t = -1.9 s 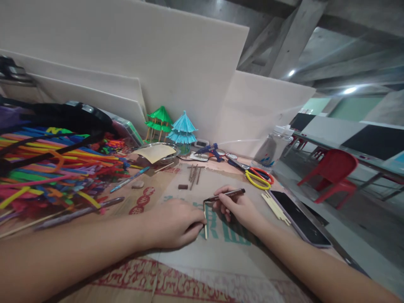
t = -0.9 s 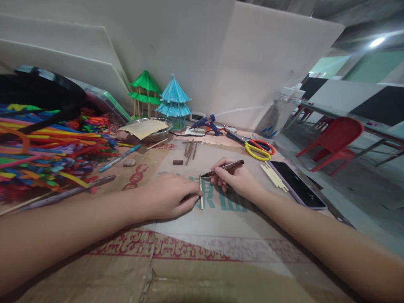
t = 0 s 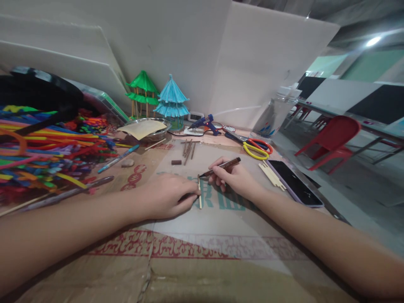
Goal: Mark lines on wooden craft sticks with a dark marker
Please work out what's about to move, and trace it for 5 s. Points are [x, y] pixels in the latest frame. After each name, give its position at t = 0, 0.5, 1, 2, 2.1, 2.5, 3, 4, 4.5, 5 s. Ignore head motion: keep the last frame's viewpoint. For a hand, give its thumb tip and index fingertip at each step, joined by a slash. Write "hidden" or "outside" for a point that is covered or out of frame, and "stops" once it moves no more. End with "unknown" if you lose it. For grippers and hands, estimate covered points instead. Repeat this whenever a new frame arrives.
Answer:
left hand: [195, 197]/[196, 198] [195, 197]/[196, 198] [195, 197]/[197, 199] [195, 197]/[196, 199] [194, 197]/[196, 199] [195, 196]/[196, 198] [194, 199]/[202, 197] [195, 198]/[204, 197] [193, 204]/[204, 202] [195, 202]/[205, 202]

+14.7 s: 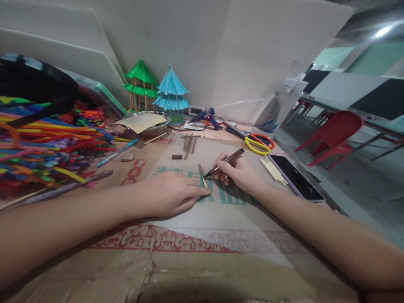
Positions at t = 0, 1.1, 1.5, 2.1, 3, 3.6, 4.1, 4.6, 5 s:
left hand: [197, 196]/[209, 195] [196, 196]/[208, 195] [195, 197]/[206, 195] [194, 180]/[203, 173] [193, 180]/[201, 177] [193, 179]/[202, 177] [188, 180]/[201, 174] unknown
right hand: [213, 163]/[216, 167] [213, 168]/[216, 172] [213, 167]/[216, 171] [215, 165]/[214, 169] [208, 171]/[211, 172] [209, 168]/[210, 171] [212, 166]/[206, 171] [209, 171]/[209, 169] [212, 171]/[208, 173]

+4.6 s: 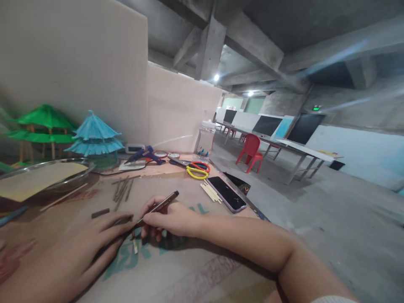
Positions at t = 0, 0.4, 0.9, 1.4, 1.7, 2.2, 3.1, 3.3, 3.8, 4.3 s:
right hand: [135, 222]/[142, 217] [135, 223]/[133, 225] [140, 217]/[147, 221] [139, 219]/[146, 224] [137, 225]/[144, 228] [139, 226]/[146, 229] [139, 219]/[145, 223] stops

